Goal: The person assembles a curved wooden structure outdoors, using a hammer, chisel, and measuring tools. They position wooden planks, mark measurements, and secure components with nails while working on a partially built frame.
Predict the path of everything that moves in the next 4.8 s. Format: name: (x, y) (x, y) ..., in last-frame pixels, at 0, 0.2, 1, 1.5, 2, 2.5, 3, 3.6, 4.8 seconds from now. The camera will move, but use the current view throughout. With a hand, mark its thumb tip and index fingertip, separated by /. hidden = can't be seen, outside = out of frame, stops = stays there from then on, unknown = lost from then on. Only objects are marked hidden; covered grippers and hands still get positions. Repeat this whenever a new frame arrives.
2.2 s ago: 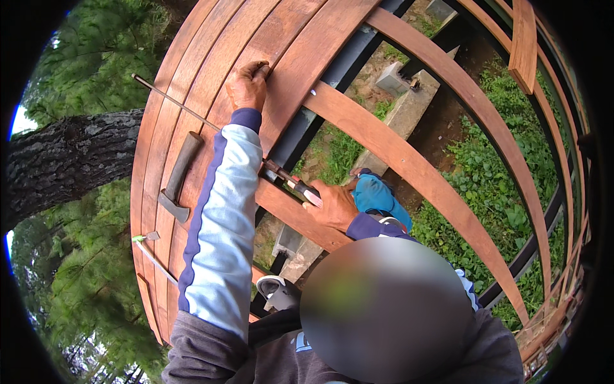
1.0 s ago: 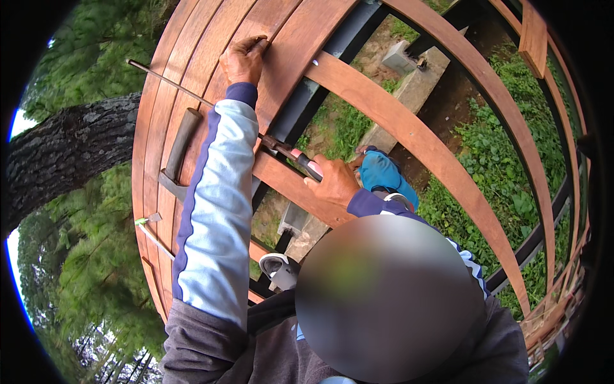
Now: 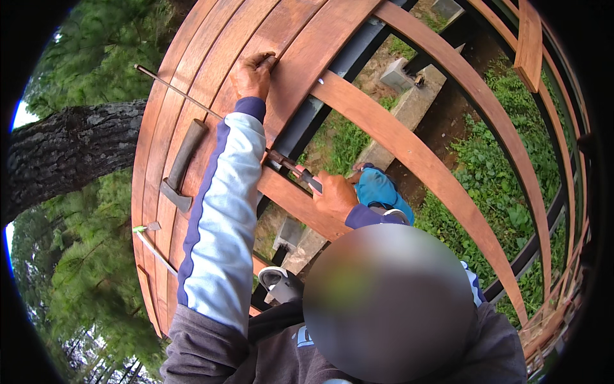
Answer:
long metal bar clamp with pink and black handle: (230, 124) (232, 123) (232, 123) (230, 122) (230, 122) (229, 122) (248, 110) (263, 104) (230, 120)
small dark metal nail: (274, 59) (275, 59) (274, 58) (274, 59) (274, 59) (273, 59) (286, 51) hidden (276, 61)
left hand: (271, 59)/(269, 58) (271, 57)/(270, 54) (273, 57)/(269, 55) (271, 59)/(270, 57) (271, 59)/(270, 56) (271, 58)/(267, 55) (282, 57)/(282, 50) (286, 54)/(286, 48) (274, 61)/(271, 57)
right hand: (313, 191)/(320, 183) (316, 196)/(318, 192) (316, 200)/(319, 198) (315, 193)/(321, 183) (311, 195)/(320, 181) (313, 197)/(317, 192) (320, 190)/(326, 175) (328, 186)/(329, 171) (317, 198)/(320, 194)

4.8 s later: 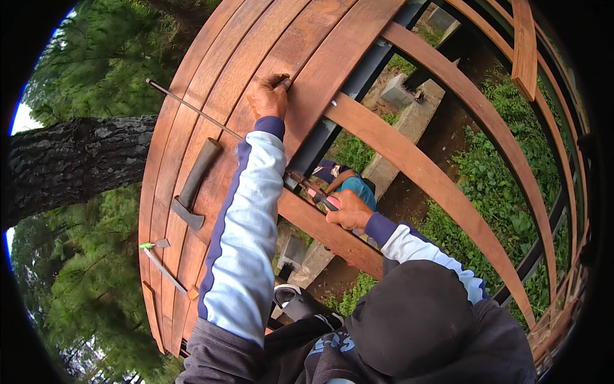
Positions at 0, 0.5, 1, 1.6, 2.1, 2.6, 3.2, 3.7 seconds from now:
right hand: (329, 216)/(333, 212) (325, 214)/(333, 200) (327, 212)/(330, 202) (322, 213)/(333, 201) stops

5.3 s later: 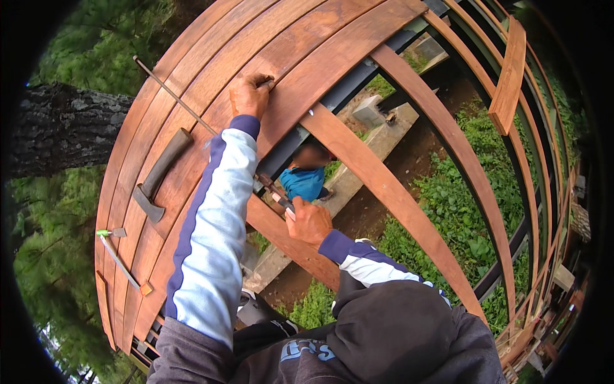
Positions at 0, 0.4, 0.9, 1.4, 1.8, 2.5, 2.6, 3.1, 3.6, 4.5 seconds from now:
long metal bar clamp with pink and black handle: (217, 135) (217, 131) (215, 131) (213, 131) (222, 136) (218, 120) (215, 119) (216, 124) (212, 134) (208, 136)
small dark metal nail: (272, 83) (273, 79) (276, 78) hidden hidden hidden hidden hidden hidden (212, 162)
left hand: (270, 84)/(268, 78) (270, 79)/(269, 74) (274, 77)/(271, 72) (237, 71)/(243, 68) (217, 100)/(208, 113) (223, 102)/(223, 105) (223, 105)/(223, 106) (217, 105)/(218, 116) (194, 158)/(195, 150) (212, 164)/(207, 163)
right hand: (287, 213)/(297, 207) (287, 210)/(297, 203) (290, 210)/(300, 202) (291, 206)/(303, 196) (292, 204)/(302, 195) (295, 204)/(303, 196) (296, 204)/(304, 197) (293, 205)/(303, 196) (295, 204)/(304, 195) (299, 207)/(306, 197)

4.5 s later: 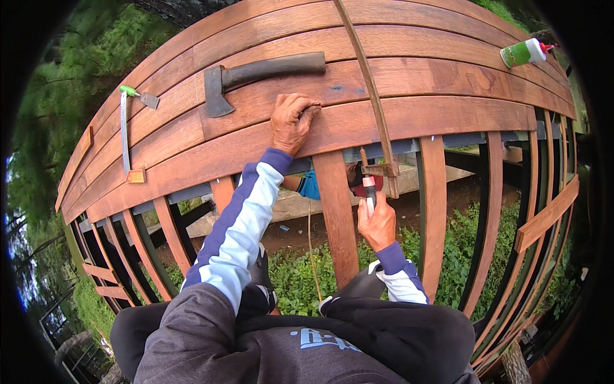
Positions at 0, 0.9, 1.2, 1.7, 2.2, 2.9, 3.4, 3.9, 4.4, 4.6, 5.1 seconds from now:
long metal bar clamp with pink and black handle: (372, 92) (366, 80) stops
right hand: (361, 202)/(372, 198) (373, 262)/(376, 252) (338, 282)/(344, 278) (342, 271)/(346, 270) (339, 274)/(344, 273) (339, 274)/(343, 271) (338, 274)/(344, 272) (337, 274)/(343, 272) (339, 272)/(343, 270) (341, 271)/(345, 269) (343, 270)/(346, 268)

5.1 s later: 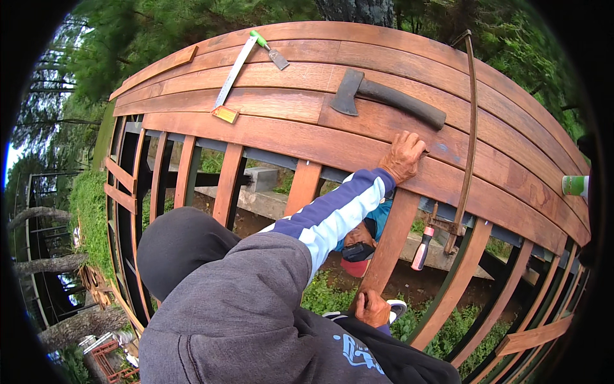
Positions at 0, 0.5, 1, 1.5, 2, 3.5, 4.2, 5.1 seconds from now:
right hand: (362, 295)/(365, 295) (359, 296)/(364, 295) (359, 295)/(363, 296) (358, 295)/(363, 296) (357, 295)/(362, 296) (380, 246)/(386, 231) (432, 256)/(435, 251) (433, 257)/(436, 251)

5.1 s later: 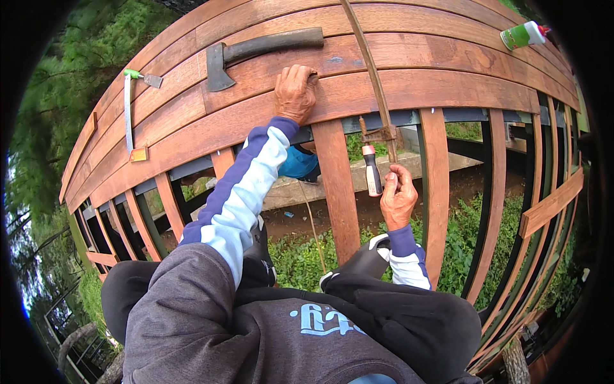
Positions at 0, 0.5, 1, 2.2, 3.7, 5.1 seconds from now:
long metal bar clamp with pink and black handle: (375, 79) (375, 79) (368, 55) (278, 26) stops
small dark metal nail: (315, 74) (315, 74) hidden (211, 114) stops
left hand: (315, 77)/(312, 74) (316, 77)/(314, 72) (338, 62)/(347, 57) (208, 116)/(208, 111) stops
right hand: (393, 174)/(393, 167) (381, 173)/(387, 163) (359, 156)/(357, 160) (316, 196)/(315, 184) (239, 146)/(249, 143) (238, 147)/(247, 142)

